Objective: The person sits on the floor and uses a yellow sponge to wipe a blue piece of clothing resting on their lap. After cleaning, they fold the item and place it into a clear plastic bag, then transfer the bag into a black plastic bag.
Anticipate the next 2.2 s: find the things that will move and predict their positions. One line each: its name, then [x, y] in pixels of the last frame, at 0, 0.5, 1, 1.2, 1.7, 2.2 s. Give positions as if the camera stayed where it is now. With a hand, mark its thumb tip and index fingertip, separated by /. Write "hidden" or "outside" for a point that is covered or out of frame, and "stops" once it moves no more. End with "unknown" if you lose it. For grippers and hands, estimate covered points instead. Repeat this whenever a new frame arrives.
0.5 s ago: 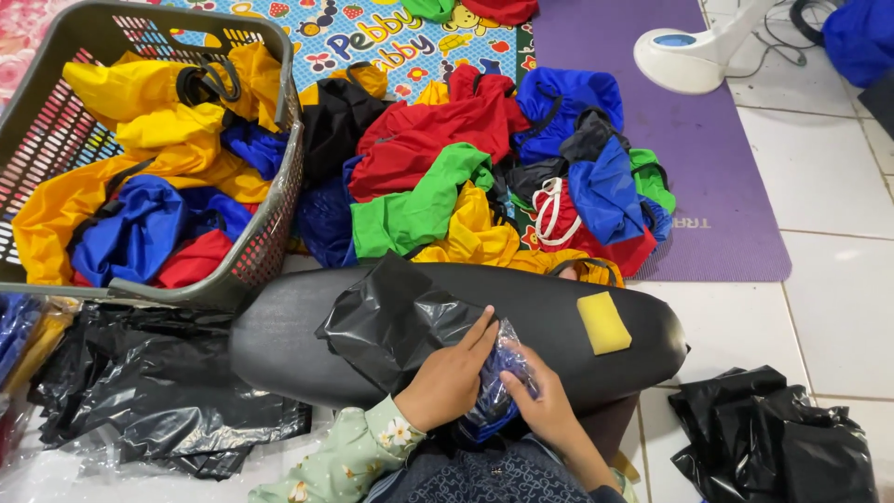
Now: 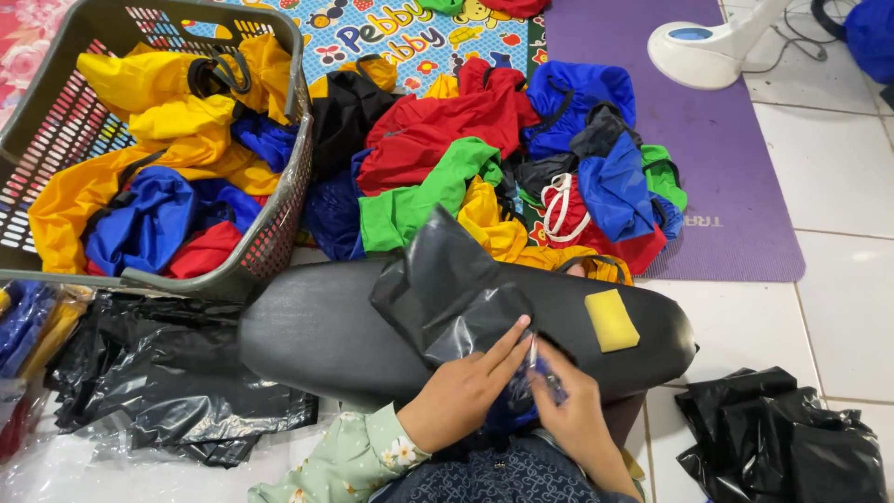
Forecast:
black plastic bag: [447, 291] [452, 290] [482, 287] [494, 302] [501, 304] [493, 296]
blue garment packed in clear plastic: [520, 384] [522, 374] [518, 377] [506, 385] [491, 387] [479, 371]
left hand: [472, 383]/[531, 341] [474, 379]/[521, 340] [479, 376]/[531, 341] [476, 383]/[477, 329] [508, 425]/[503, 421] [501, 410]/[493, 392]
right hand: [533, 374]/[534, 339] [524, 393]/[530, 340] [528, 369]/[525, 352] [536, 373]/[526, 367] [525, 405]/[513, 385] [512, 380]/[497, 363]

